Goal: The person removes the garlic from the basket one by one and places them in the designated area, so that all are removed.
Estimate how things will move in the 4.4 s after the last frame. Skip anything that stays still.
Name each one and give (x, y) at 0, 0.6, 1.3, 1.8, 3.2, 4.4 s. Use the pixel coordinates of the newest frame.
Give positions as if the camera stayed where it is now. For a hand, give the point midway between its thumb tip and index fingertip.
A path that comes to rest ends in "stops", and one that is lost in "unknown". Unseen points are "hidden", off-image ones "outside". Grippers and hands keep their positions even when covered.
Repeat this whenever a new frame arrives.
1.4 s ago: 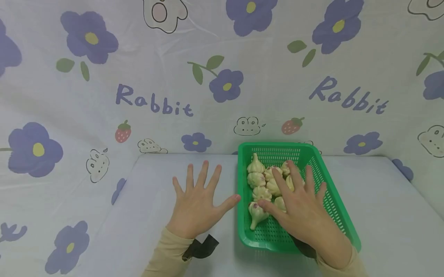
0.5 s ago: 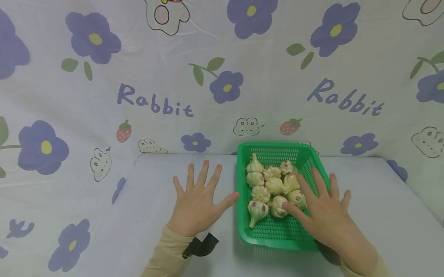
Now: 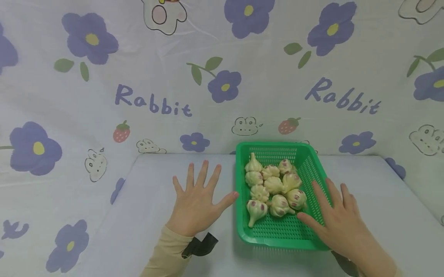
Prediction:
right hand: (303, 193) (316, 202) (318, 206) stops

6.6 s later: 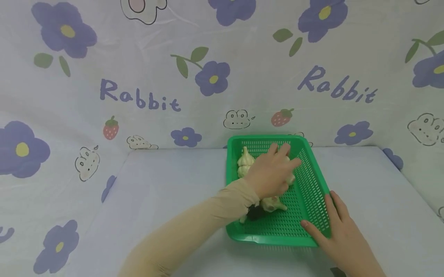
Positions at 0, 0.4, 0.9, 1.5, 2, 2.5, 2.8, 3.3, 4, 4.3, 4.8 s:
garlic bulb with purple spots: (288, 171) (250, 156) (208, 157) hidden hidden hidden hidden hidden hidden hidden hidden
left hand: (289, 168) (253, 161) (217, 159) (198, 156) (193, 156) (193, 156) (194, 155) (194, 155) (195, 155) (196, 154) (201, 154)

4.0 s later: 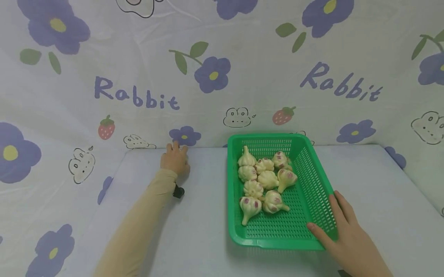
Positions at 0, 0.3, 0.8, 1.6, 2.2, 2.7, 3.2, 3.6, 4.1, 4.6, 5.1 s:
left hand: (194, 155) (195, 153) (200, 153) (233, 170) (258, 174) (272, 177) (273, 181) (272, 178) (271, 189) (266, 192) (266, 193)

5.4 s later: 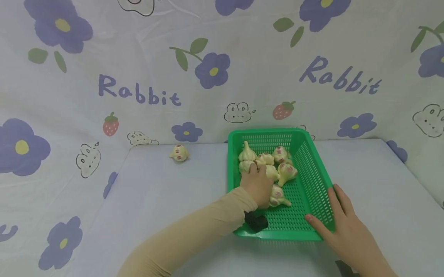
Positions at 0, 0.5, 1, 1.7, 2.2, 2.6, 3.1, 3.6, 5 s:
left hand: (270, 187) (276, 185) (271, 177) (266, 163) (253, 157) (236, 150) (221, 147) (218, 146) (215, 149)

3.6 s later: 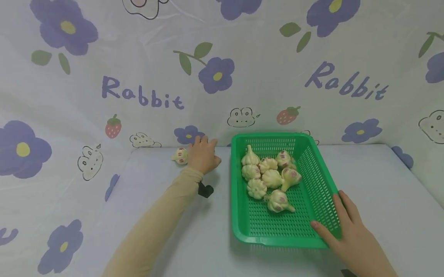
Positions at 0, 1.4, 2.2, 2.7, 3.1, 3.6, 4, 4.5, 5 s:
left hand: (220, 149) (217, 151) (215, 151) (215, 150) (220, 146) (248, 149) (280, 159) (298, 173) (300, 191)

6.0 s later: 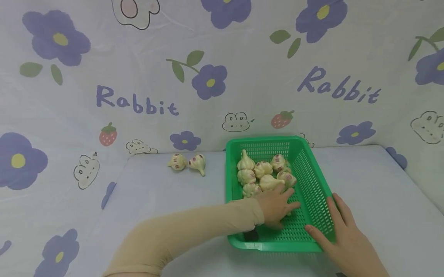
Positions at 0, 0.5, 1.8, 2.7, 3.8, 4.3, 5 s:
garlic bulb with long stem: (281, 211) (283, 211) (285, 197) (263, 182) (217, 160) (217, 158) hidden
left hand: (289, 209) (287, 207) (290, 195) (267, 180) (227, 159) (224, 159) (229, 157)

